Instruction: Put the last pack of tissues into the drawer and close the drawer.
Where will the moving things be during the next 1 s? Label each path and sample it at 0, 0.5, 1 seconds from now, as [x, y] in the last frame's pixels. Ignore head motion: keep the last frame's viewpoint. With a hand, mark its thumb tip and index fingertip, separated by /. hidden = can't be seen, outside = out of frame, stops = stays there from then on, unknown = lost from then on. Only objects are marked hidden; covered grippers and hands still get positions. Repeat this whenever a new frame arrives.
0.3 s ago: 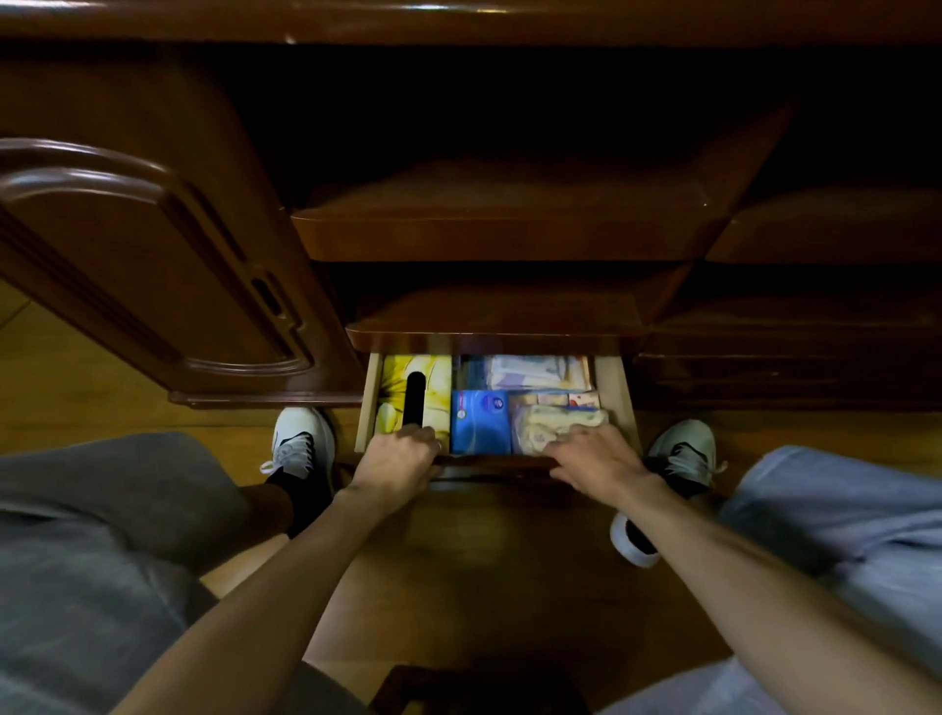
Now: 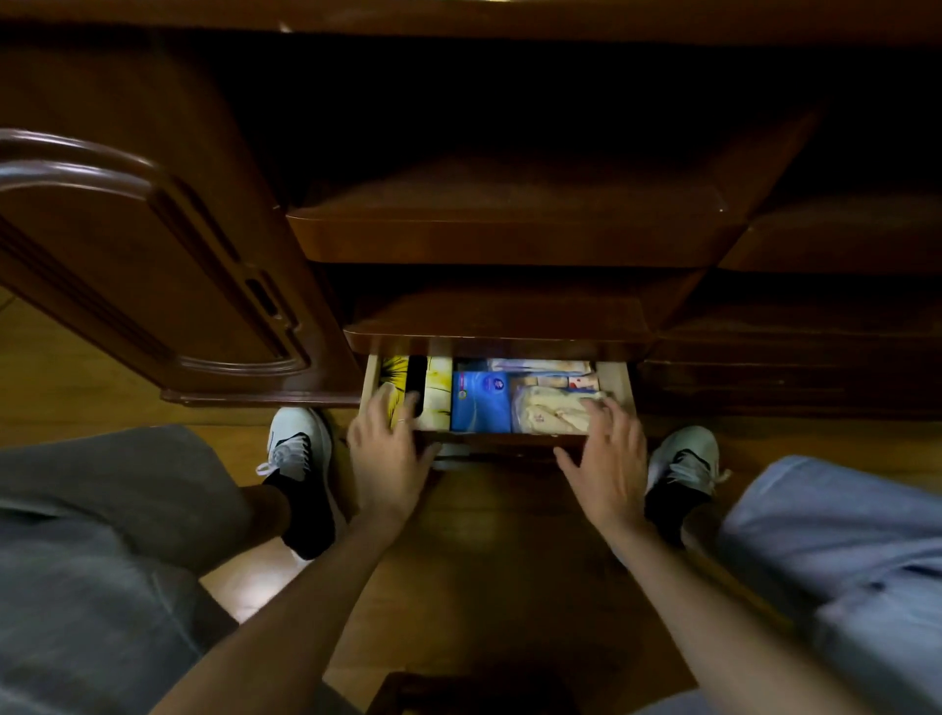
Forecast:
dark wooden drawer: [497, 410] [499, 411] [495, 370]
left hand: [434, 442]/[408, 401] [444, 448]/[358, 444] [449, 383]/[388, 358]
right hand: [554, 449]/[586, 406] [541, 447]/[630, 450] [537, 376]/[609, 363]

